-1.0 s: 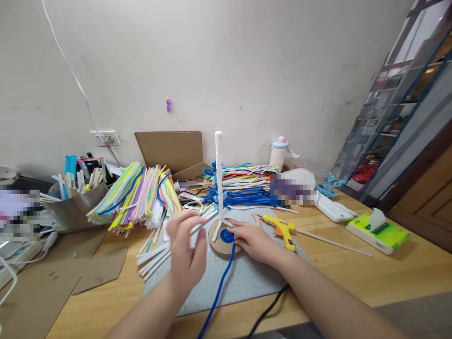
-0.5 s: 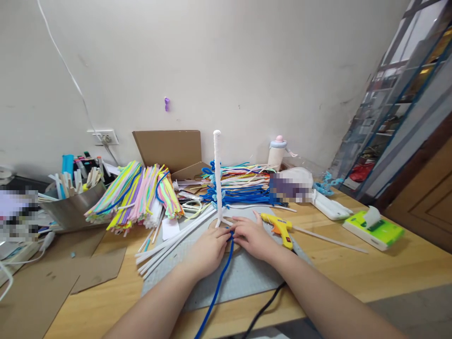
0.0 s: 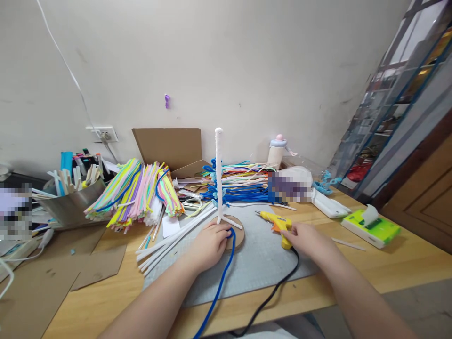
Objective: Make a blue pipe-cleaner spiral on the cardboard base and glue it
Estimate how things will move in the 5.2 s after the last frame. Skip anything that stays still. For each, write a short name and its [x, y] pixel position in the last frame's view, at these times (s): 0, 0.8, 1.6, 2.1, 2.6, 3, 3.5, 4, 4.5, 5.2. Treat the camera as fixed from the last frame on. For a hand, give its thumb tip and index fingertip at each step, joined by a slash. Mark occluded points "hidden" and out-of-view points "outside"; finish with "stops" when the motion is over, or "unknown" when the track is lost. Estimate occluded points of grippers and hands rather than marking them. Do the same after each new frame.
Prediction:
yellow hot glue gun: [280, 225] [284, 211] [253, 227] [251, 225] [247, 228] [241, 228] [234, 227] [233, 230] [232, 231] [273, 219]
long blue pipe cleaner with spiral end: [225, 269] [226, 269] [226, 273] [227, 271] [226, 270] [227, 267] [228, 267] [227, 270] [225, 271] [229, 259]
left hand: [227, 239]/[236, 237] [220, 233]/[233, 236] [218, 234]/[232, 235] [219, 234]/[232, 235] [215, 222]/[227, 220] [211, 220]/[224, 216] [210, 218]/[223, 216] [210, 217]/[223, 215] [200, 212]/[217, 213] [223, 271]/[233, 255]
right hand: [280, 229]/[291, 240] [284, 214]/[274, 218] [250, 233]/[256, 234] [248, 231]/[255, 234] [246, 234]/[252, 238] [240, 234]/[245, 236] [234, 233]/[238, 234] [233, 237]/[236, 235] [233, 236]/[235, 234] [271, 219]/[281, 233]

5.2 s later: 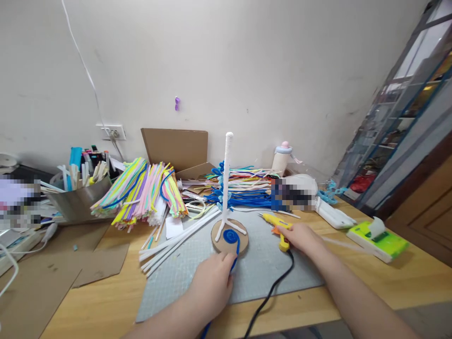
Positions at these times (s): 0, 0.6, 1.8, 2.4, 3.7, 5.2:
long blue pipe cleaner with spiral end: [234, 264] [234, 249] [189, 243] [222, 269] [183, 228] [185, 230]
left hand: [228, 276]/[238, 260] [216, 269]/[230, 256] [147, 249]/[149, 250] [234, 278]/[234, 276] [219, 229]/[217, 229] [222, 232]/[222, 233]
right hand: [276, 225]/[286, 241] [237, 235]/[230, 237] [238, 238]/[232, 240] [238, 238]/[232, 239] [236, 240]/[232, 240] [233, 241]/[232, 241]

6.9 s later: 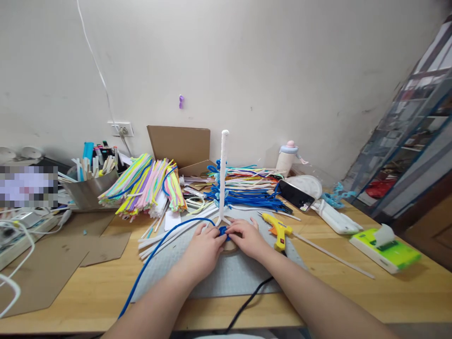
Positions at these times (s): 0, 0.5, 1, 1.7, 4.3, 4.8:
yellow hot glue gun: [279, 229] [279, 229] [279, 229] [279, 229] [277, 226] [271, 215]
left hand: [223, 245]/[231, 238] [230, 261]/[228, 238] [229, 258]/[228, 239] [229, 261]/[230, 240] [224, 258]/[229, 239] [223, 260]/[228, 239]
right hand: [232, 233]/[225, 235] [230, 235]/[225, 237] [230, 237]/[226, 238] [233, 239]/[224, 239] [274, 233]/[289, 245] [275, 223]/[269, 223]

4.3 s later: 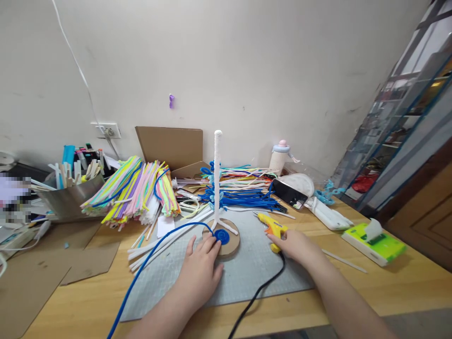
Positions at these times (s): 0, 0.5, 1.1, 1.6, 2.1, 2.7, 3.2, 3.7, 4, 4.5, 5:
yellow hot glue gun: [274, 227] [268, 216] [245, 213] [230, 219] [230, 220] [236, 228] [244, 236] [249, 222] [240, 220] [230, 216] [228, 219]
long blue pipe cleaner with spiral end: [168, 234] [164, 237] [164, 238] stops
left hand: [221, 264]/[226, 243] [220, 266]/[225, 243] [220, 268]/[225, 244] [221, 268]/[225, 244] [221, 267]/[225, 244] [237, 262]/[245, 257] [295, 289]/[294, 283] [263, 283]/[270, 274] [228, 266]/[226, 248] stops
right hand: [270, 233]/[286, 245] [272, 225]/[266, 225] [239, 221]/[244, 229] [228, 229]/[232, 228] [229, 230]/[232, 230] unknown

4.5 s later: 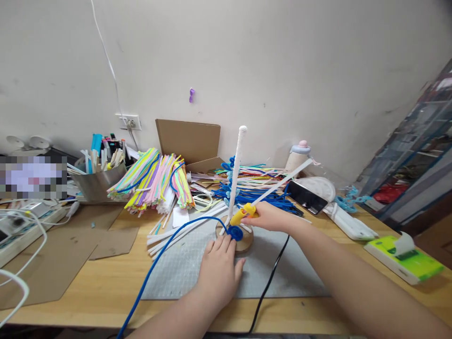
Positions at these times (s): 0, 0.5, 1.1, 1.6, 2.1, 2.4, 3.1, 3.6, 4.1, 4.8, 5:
yellow hot glue gun: [244, 213] [242, 216] [243, 215] [249, 213] [256, 216] [258, 221] [252, 228] [282, 221] [283, 237] [290, 235] [290, 235]
long blue pipe cleaner with spiral end: [179, 228] [179, 228] [179, 228] [179, 228] [179, 228] [179, 229] [177, 231] [177, 231] [178, 231] [176, 241] [185, 245]
right hand: [242, 222]/[243, 222] [240, 225]/[241, 224] [241, 223]/[243, 222] [246, 223]/[248, 221] [253, 226]/[256, 225] [256, 230]/[260, 230] [250, 237]/[250, 236] [276, 216]/[273, 227] [280, 231]/[296, 251] [196, 224]/[190, 225] [205, 209]/[200, 216]

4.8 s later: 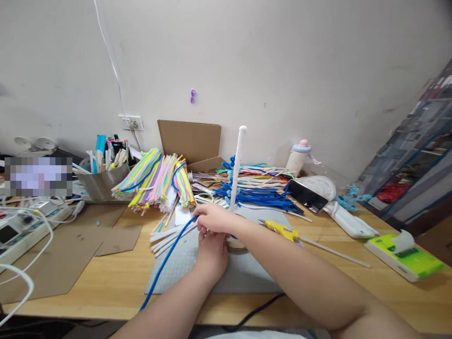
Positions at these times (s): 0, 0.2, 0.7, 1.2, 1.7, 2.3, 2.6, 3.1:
long blue pipe cleaner with spiral end: [178, 238] [187, 241] [241, 259] [246, 283] [255, 288] [253, 282] [253, 281] [252, 287]
left hand: [221, 240]/[230, 234] [225, 240]/[229, 227] [226, 236]/[232, 237] [225, 230]/[231, 234] [226, 231]/[231, 235] [227, 233]/[234, 232] [233, 226]/[241, 228] [233, 229]/[241, 229]
right hand: [197, 222]/[192, 222] [206, 207]/[201, 214] [248, 213]/[244, 211] [244, 219]/[234, 217] [246, 227]/[237, 226] [246, 227]/[240, 229] [248, 228]/[243, 232] [251, 235]/[243, 235]

